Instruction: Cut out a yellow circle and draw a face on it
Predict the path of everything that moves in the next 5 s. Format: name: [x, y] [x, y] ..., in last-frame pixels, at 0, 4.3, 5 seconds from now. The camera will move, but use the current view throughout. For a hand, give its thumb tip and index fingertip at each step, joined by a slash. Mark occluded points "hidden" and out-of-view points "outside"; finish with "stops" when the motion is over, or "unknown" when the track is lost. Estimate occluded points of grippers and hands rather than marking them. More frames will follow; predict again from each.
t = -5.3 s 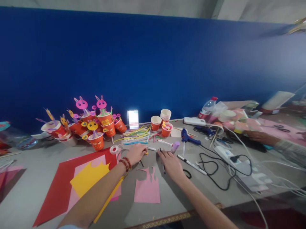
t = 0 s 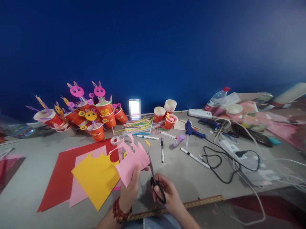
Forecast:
black-handled scissors: [154, 179] [160, 185] [186, 169]
right hand: [155, 187]/[157, 188] [160, 195]/[165, 197] [193, 175]/[193, 173]

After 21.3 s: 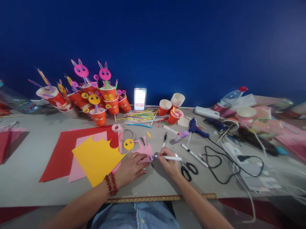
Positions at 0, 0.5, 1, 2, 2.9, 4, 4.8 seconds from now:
pink paper with cut-out edge: [145, 152] [144, 155] [144, 155] [144, 155] [145, 155] [149, 165] [141, 159]
black-handled scissors: [185, 166] [185, 166] [185, 166] [185, 166] [185, 167] [174, 162] [168, 159]
white marker with blue band: [169, 158] [170, 168] [164, 173] [160, 168] [141, 128] stops
left hand: [147, 171]/[150, 164] [147, 169]/[148, 167] [149, 174]/[149, 171] [146, 167]/[150, 165] [144, 167]/[146, 155] [138, 168]/[145, 164] [141, 164]/[145, 159]
right hand: [159, 155]/[161, 159] [160, 160]/[161, 168] [155, 165]/[154, 173] [153, 159]/[149, 173] [190, 173]/[189, 170] [168, 163]/[169, 163] [154, 164]/[160, 160]

